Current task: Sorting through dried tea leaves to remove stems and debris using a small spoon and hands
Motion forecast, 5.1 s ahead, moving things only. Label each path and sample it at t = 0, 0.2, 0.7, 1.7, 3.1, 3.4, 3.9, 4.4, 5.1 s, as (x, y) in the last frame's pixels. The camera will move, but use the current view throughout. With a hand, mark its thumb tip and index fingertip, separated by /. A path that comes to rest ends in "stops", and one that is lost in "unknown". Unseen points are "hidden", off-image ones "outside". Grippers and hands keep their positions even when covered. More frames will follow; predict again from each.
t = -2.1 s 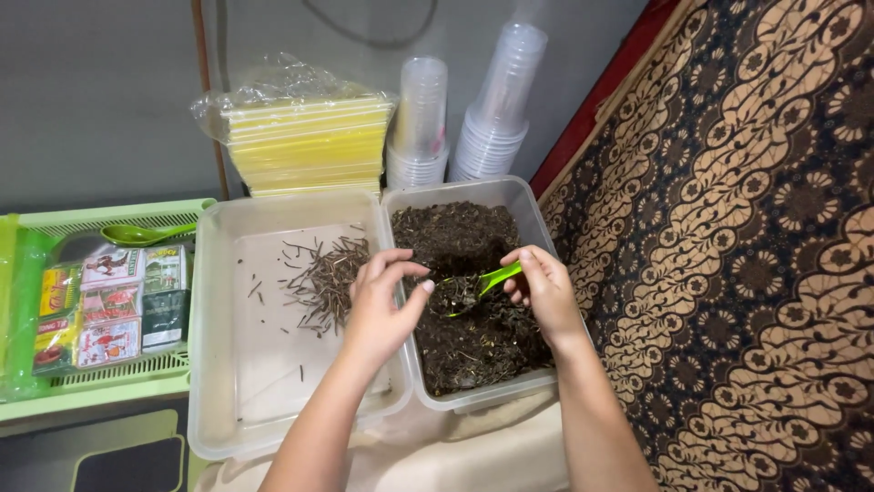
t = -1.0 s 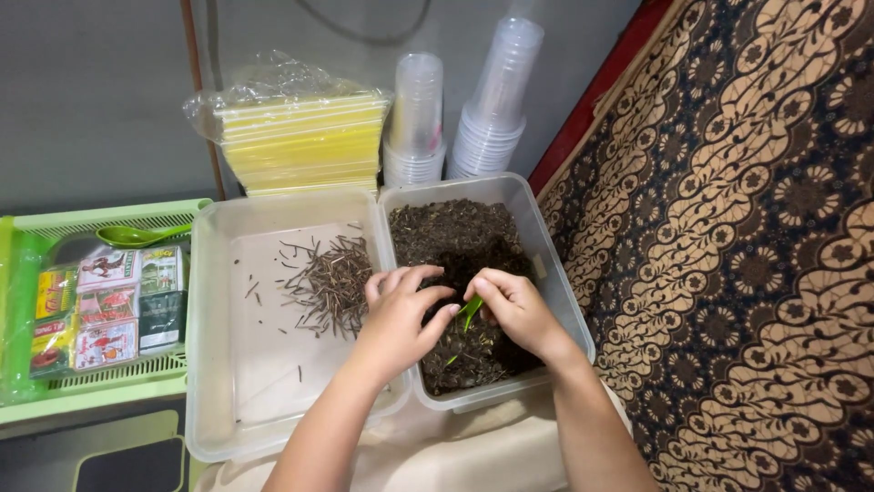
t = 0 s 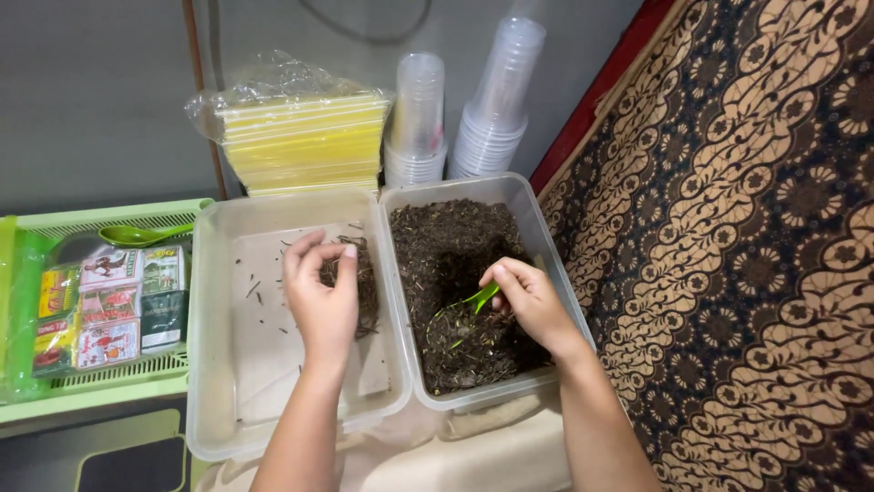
green plastic spoon: (470, 307) (473, 304) (472, 303) (472, 302) (479, 286) (470, 289) (468, 296) (484, 288) (483, 267)
left hand: (349, 253)/(347, 253) (368, 265)/(344, 248) (450, 324)/(455, 309) (442, 303)/(440, 301) (345, 255)/(326, 248) (347, 257)/(328, 248) (358, 255)/(339, 247) (454, 332)/(458, 306) (366, 256)/(373, 253)
right hand: (495, 265)/(478, 283) (500, 263)/(483, 280) (499, 263)/(481, 279) (500, 262)/(482, 278) (491, 269)/(486, 263) (478, 275)/(472, 269) (485, 275)/(476, 273) (518, 254)/(507, 255) (506, 268)/(492, 267)

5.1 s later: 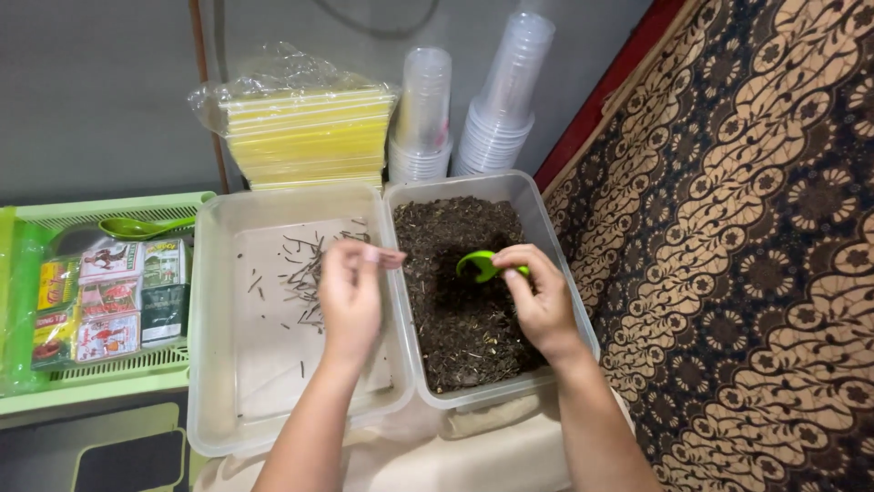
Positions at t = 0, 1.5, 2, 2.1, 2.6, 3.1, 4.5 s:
green plastic spoon: (486, 265) (448, 316) (484, 291) (490, 290) (488, 289) (490, 291) (448, 285)
left hand: (369, 252)/(376, 250) (351, 253)/(335, 244) (441, 299)/(439, 280) (453, 320)/(452, 301) (451, 318)/(448, 310) (455, 328)/(449, 321) (405, 293)/(403, 268)
right hand: (510, 266)/(495, 265) (465, 296)/(452, 295) (519, 260)/(509, 260) (528, 257)/(517, 256) (527, 258)/(518, 258) (521, 260)/(512, 260) (466, 286)/(454, 280)

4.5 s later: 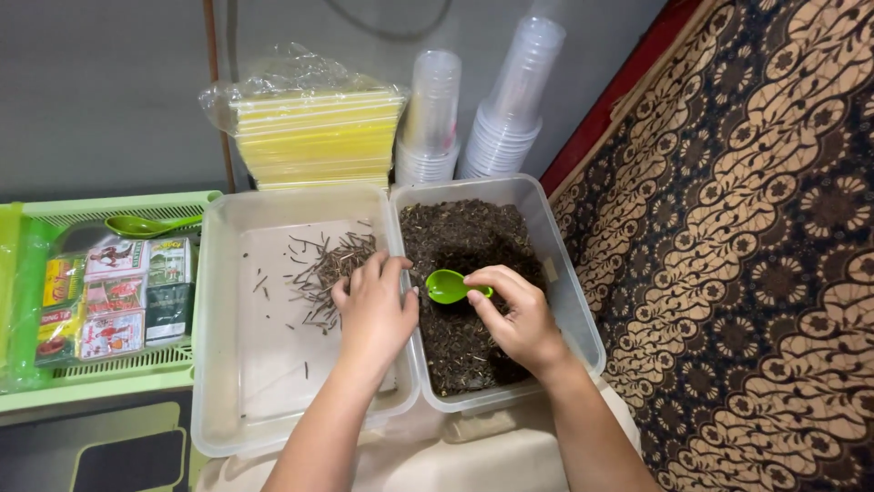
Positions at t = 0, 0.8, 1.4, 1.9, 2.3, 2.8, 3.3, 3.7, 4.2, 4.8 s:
green plastic spoon: (455, 287) (468, 283) (476, 274) (493, 251) (486, 281) (464, 367) (455, 382) (452, 350) (444, 321) (492, 298)
left hand: (411, 294)/(408, 269) (429, 296)/(417, 296) (426, 285)/(418, 293) (395, 271)/(384, 272) (386, 277)/(376, 259) (460, 296)/(441, 245) (375, 244)/(374, 247) (417, 264)/(388, 239) (411, 262)/(391, 240) (461, 295)/(458, 275)
right hand: (473, 288)/(461, 281) (505, 275)/(492, 272) (514, 272)/(501, 268) (508, 269)/(494, 261) (509, 268)/(498, 265) (455, 324)/(459, 342) (466, 378)/(461, 372) (450, 331)/(450, 332) (450, 319)/(442, 313) (508, 288)/(500, 274)

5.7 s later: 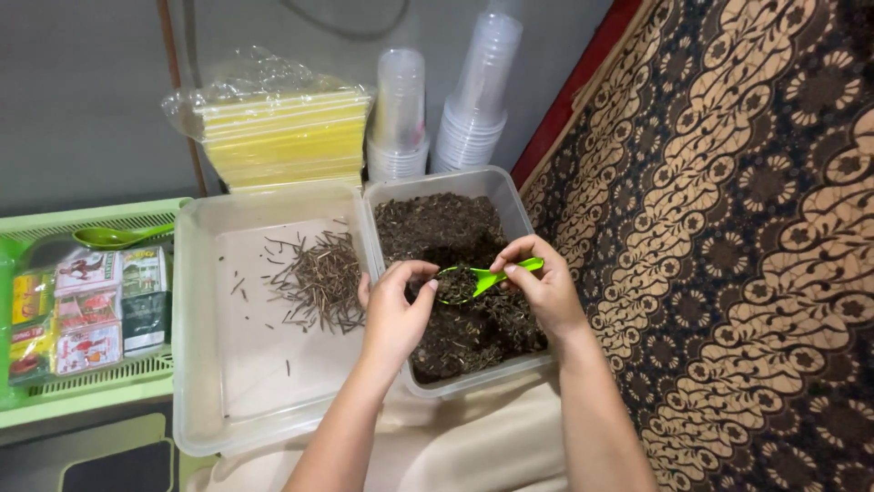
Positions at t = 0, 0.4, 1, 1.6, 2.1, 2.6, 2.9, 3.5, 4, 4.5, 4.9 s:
left hand: (433, 283)/(437, 272) (448, 299)/(448, 289) (439, 295)/(442, 285) (442, 296)/(441, 296) (444, 291)/(441, 294) (448, 284)/(442, 288) (379, 253)/(396, 247) (452, 307)/(443, 284) (451, 302)/(443, 296) stops

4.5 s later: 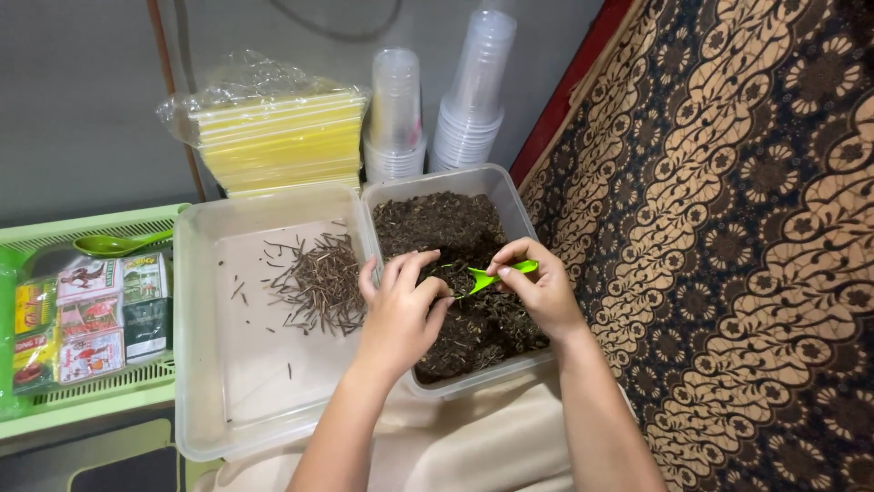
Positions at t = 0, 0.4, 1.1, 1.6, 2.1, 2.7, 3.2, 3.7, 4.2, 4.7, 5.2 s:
green plastic spoon: (482, 279) (481, 282) (486, 278) (480, 281) (479, 284) (478, 286) (482, 283) (486, 232) (501, 255) (483, 292) (478, 297)
left hand: (449, 301)/(441, 300) (448, 301)/(446, 300) (447, 293)/(446, 298) (460, 306)/(459, 292) (457, 308)/(459, 292) (466, 307)/(464, 290) (466, 300)/(466, 298) (420, 268)/(426, 264) (358, 249)/(324, 242) (395, 257)/(367, 242) (394, 259)/(370, 245)
right hand: (500, 265)/(496, 257) (496, 270)/(491, 263) (506, 264)/(503, 258) (501, 267)/(496, 260) (498, 269)/(492, 264) (495, 270)/(490, 263) (499, 270)/(495, 263) (508, 260)/(487, 268) (519, 251)/(511, 238) (495, 267)/(489, 259) (483, 278)/(478, 269)

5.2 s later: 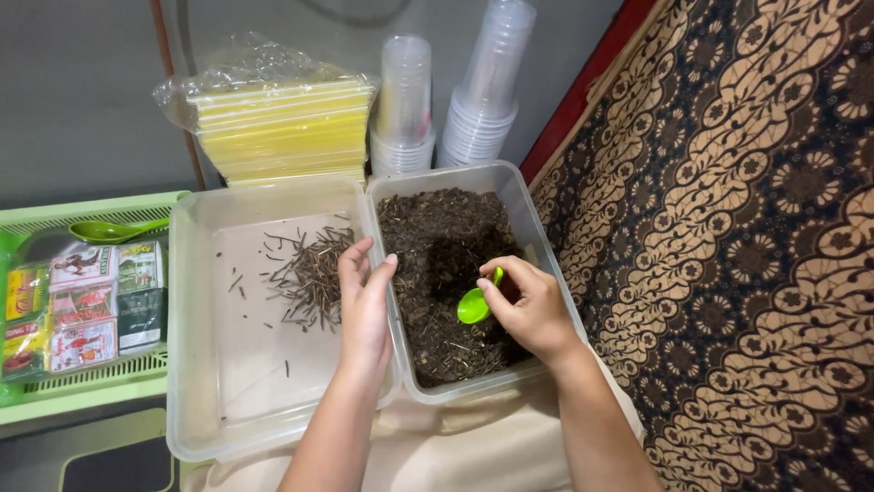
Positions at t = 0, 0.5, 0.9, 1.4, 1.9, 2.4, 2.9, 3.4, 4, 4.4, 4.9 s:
green plastic spoon: (478, 301) (462, 312) (471, 299) (496, 288) (498, 287) (500, 286) (503, 285) (507, 228) (521, 260) (490, 248) (435, 280)
left hand: (392, 257)/(368, 241) (393, 257)/(371, 240) (397, 258)/(379, 240) (455, 330)/(465, 310) (462, 326)/(465, 305) (460, 325)/(457, 307) (453, 311)/(455, 309) (358, 282)/(352, 265) (399, 302)/(370, 262) (395, 321)/(367, 263) (404, 323)/(366, 260)
right hand: (484, 281)/(479, 271) (463, 299)/(456, 287) (486, 276)/(478, 269) (526, 257)/(520, 253) (528, 257)/(521, 253) (531, 256)/(524, 253) (535, 255)/(529, 250) (517, 253)/(501, 247) (515, 261)/(506, 260) (502, 263)/(493, 251) (458, 303)/(436, 299)

